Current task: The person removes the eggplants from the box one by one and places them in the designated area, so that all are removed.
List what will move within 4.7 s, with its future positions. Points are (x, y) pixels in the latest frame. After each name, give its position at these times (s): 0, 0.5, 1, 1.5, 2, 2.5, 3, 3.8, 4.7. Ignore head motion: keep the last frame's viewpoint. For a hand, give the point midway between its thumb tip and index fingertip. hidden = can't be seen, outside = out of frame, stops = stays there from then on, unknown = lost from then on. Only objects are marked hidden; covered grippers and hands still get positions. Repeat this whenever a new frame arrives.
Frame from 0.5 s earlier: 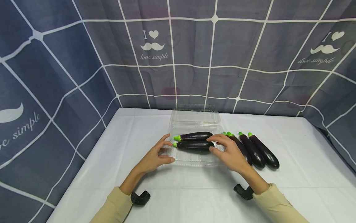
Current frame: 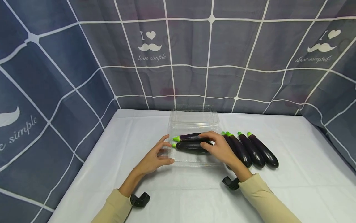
dark purple eggplant: (194, 146) (193, 146) (193, 148) (193, 151) (193, 153) (195, 149) (198, 145) (200, 143) (202, 139)
right hand: (199, 140) (198, 143) (195, 147) (193, 152) (193, 154) (194, 151) (194, 147) (195, 147) (198, 143)

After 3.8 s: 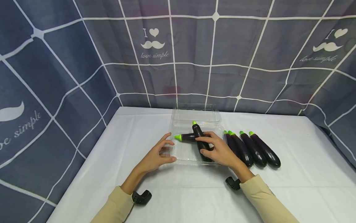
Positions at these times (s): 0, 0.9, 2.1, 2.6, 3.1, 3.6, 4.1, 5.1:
dark purple eggplant: (202, 142) (204, 138) (214, 141) (225, 144) (240, 146) (252, 146) (266, 150) (281, 147)
right hand: (197, 145) (200, 142) (211, 142) (224, 145) (238, 148) (252, 147) (264, 149) (283, 145)

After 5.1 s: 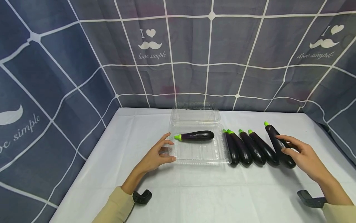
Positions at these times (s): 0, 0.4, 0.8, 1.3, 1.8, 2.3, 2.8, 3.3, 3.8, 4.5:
right hand: (281, 143) (282, 141) (279, 142) (275, 141) (274, 145) (275, 143) (277, 143) (275, 141) (267, 138) (246, 140)

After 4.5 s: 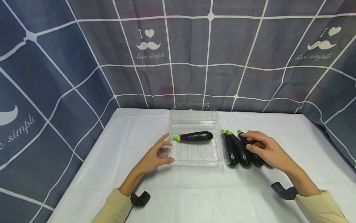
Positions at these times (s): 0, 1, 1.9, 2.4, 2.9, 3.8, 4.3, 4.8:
dark purple eggplant: (194, 136) (194, 136) (193, 137) (193, 141) (192, 142) (192, 146) (194, 145) (195, 140)
right hand: (244, 141) (207, 140) (197, 136) (196, 137) (194, 144) (192, 149) (191, 149) (194, 143)

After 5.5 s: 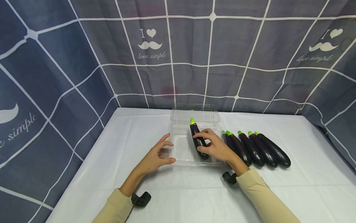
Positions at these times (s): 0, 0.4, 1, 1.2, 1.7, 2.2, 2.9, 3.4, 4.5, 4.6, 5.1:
dark purple eggplant: (199, 140) (200, 140) (201, 138) (202, 137) (207, 136) (225, 138) (249, 146) (269, 147) (290, 146) (291, 146) (289, 151)
right hand: (194, 143) (195, 144) (197, 140) (198, 137) (204, 137) (224, 140) (248, 148) (267, 147) (289, 145) (289, 145) (288, 148)

